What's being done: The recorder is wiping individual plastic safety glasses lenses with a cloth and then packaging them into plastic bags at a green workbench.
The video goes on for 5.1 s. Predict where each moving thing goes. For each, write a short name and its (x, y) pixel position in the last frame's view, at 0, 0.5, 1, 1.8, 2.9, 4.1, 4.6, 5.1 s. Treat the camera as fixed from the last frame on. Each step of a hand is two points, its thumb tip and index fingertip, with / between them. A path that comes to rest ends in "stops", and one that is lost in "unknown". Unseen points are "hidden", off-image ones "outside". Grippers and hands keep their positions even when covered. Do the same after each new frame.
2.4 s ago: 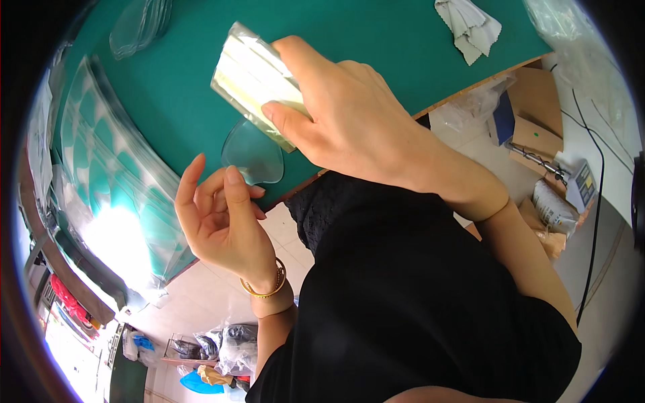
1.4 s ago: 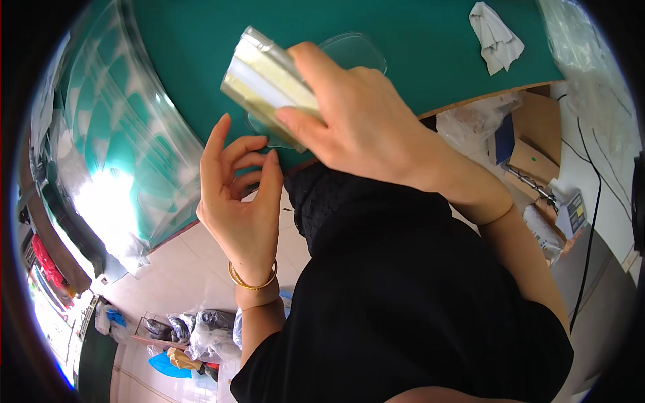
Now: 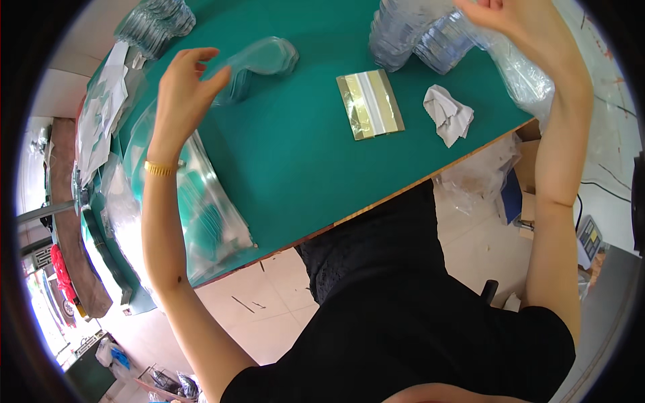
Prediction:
white wiping cloth: (448, 114) (448, 114) (287, 220) (412, 151) (432, 113) stops
translucent lens-shaped film: hidden hidden hidden hidden (163, 252) (322, 235) (318, 181) (311, 180)
left hand: (225, 73)/(214, 59) (285, 219)/(261, 182) (298, 229)/(273, 191) (297, 226)/(268, 191) (169, 255)/(167, 252) (298, 262)/(279, 251) (285, 224)/(277, 214) (283, 219)/(258, 202)
right hand: (455, 12)/(463, 5) (409, 97)/(413, 78) (312, 218)/(302, 213) (415, 135)/(418, 131) (166, 251)/(166, 240) (371, 190)/(363, 143) (363, 154)/(369, 160) (353, 154)/(363, 162)

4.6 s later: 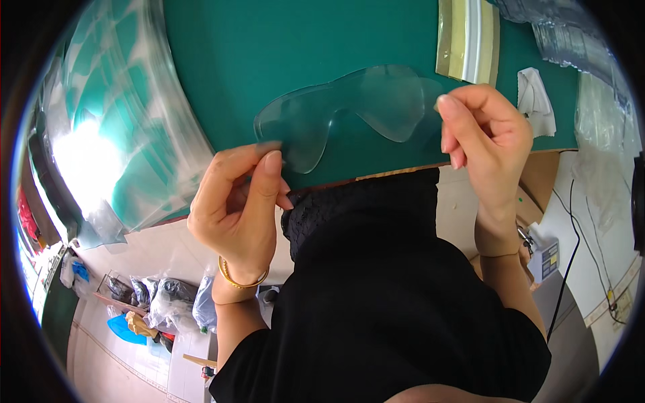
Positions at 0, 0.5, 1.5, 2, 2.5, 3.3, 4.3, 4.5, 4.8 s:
gold and white striped squeegee card: (468, 38) (468, 38) (468, 38) (462, 77) (481, 97) (338, 67) (314, 79) (287, 92) (303, 73)
clear safety glasses lens: (341, 99) (341, 99) (341, 99) (341, 99) (333, 89) (304, 113) (294, 126) (311, 116) (287, 124)
translucent lens-shaped film: (355, 109) (340, 101) (334, 101) (335, 94) (335, 90) (305, 114) (294, 125) hidden hidden
left hand: (277, 164)/(265, 146) (273, 151)/(235, 119) (267, 146)/(227, 117) (268, 135)/(234, 108) (266, 133)/(233, 105) (265, 134)/(209, 100) (264, 165)/(216, 119) (264, 172)/(227, 126) (247, 176)/(225, 142)
right hand: (442, 99)/(441, 108) (424, 90)/(428, 105) (437, 81)/(442, 93) (446, 71)/(479, 37) (481, 102)/(508, 77) (339, 95)/(375, 75) (322, 103)/(352, 77) (294, 123)/(322, 82) (333, 83)/(360, 40)

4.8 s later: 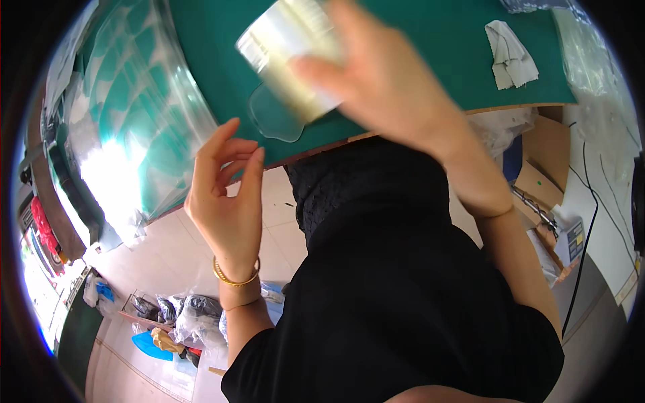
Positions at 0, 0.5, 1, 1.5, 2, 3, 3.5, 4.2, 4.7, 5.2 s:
gold and white striped squeegee card: (295, 58) (448, 16) stops
white wiping cloth: (511, 55) (511, 55) (511, 55) (511, 55) (511, 55) (511, 55) (511, 55) (511, 55) (510, 56) (442, 51)
clear safety glasses lens: (287, 103) (310, 67) outside outside outside outside hidden hidden hidden hidden
clear safety glasses lens: hidden hidden hidden hidden outside (313, 30) (313, 30) (313, 30) (313, 30) (317, 62)
left hand: (256, 151)/(235, 120) (298, 85)/(292, 58) outside (156, 102)/(141, 77) (336, 60)/(329, 33) (408, 16)/outside outside unknown

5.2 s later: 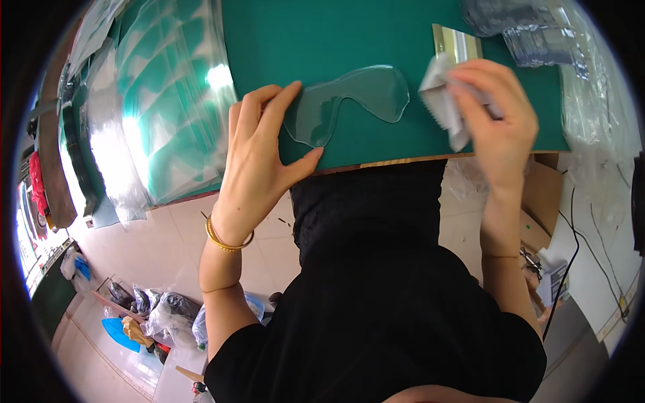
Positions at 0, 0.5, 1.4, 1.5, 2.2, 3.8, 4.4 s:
white wiping cloth: (450, 99) (298, 127) (513, 120) (506, 118) (503, 118) hidden hidden
clear safety glasses lens: (345, 91) (355, 99) (345, 91) stops
left hand: (313, 150)/(297, 92) (313, 151)/(291, 99) (327, 158)/(303, 104) (325, 159)/(300, 107) (321, 148)/(295, 102) (129, 135)/(119, 119) (272, 194)/(256, 178)
right hand: (457, 88)/(457, 75) (307, 116)/(314, 109) (524, 106)/(526, 107) (520, 104)/(522, 103) (517, 110)/(521, 114) unknown

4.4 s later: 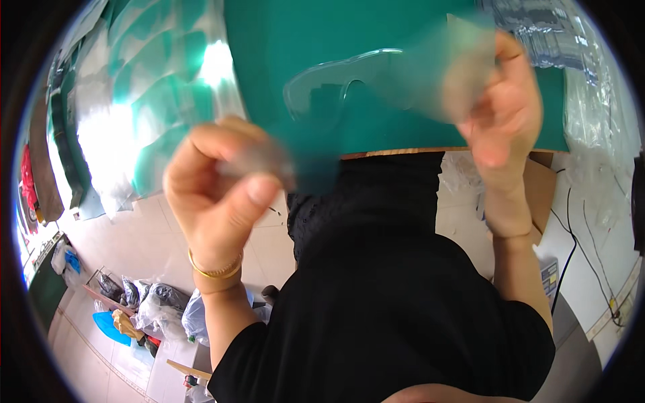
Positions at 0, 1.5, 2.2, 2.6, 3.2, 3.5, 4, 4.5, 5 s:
gold and white striped squeegee card: (472, 48) (472, 48) (472, 48) (471, 59) (445, 71) (465, 79) (470, 54) (441, 70) (403, 55)
translucent lens-shaped film: (368, 116) (355, 79) (353, 75) (348, 77) (350, 72) (353, 71) (354, 70) (372, 72) (353, 74)
left hand: (274, 185)/(253, 165) (294, 102)/(257, 76) (291, 103)/(257, 73) (289, 97)/(263, 71) (292, 94)/(269, 67) (297, 94)/(271, 67) (296, 92)/(273, 67) (324, 93)/(282, 48) (300, 97)/(262, 65)
right hand: (479, 164)/(457, 40) (421, 75)/(423, 90) (432, 70)/(432, 83) (466, 55)/(498, 27) (442, 82)/(471, 59) (468, 76)/(489, 60) (467, 58)/(489, 48) (433, 75)/(455, 60) (403, 60)/(426, 39)

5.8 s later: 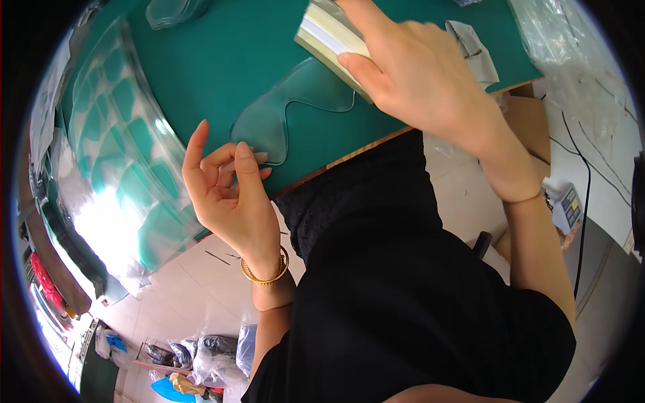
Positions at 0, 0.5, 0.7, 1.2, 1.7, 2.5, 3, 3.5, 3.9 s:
gold and white striped squeegee card: (341, 45) (328, 61) (283, 73) (274, 80) (256, 113) (368, 18) (403, 20) stops
clear safety glasses lens: (284, 97) (284, 97) (284, 97) (272, 123) (276, 125) (279, 94) (270, 89) outside outside
translucent lens-shaped film: (282, 99) (279, 104) (270, 119) (271, 122) hidden hidden hidden hidden hidden
left hand: (243, 146)/(206, 127) (243, 146)/(204, 127) (242, 146)/(204, 128) (260, 172)/(203, 135) (261, 176)/(213, 140) (242, 170)/(211, 138) (261, 98)/(247, 76) outside outside
right hand: (359, 54)/(369, 25) (335, 61)/(356, 39) (300, 77)/(317, 56) (283, 90)/(295, 59) (266, 122)/(270, 81) (368, 24)/(377, 3) unknown

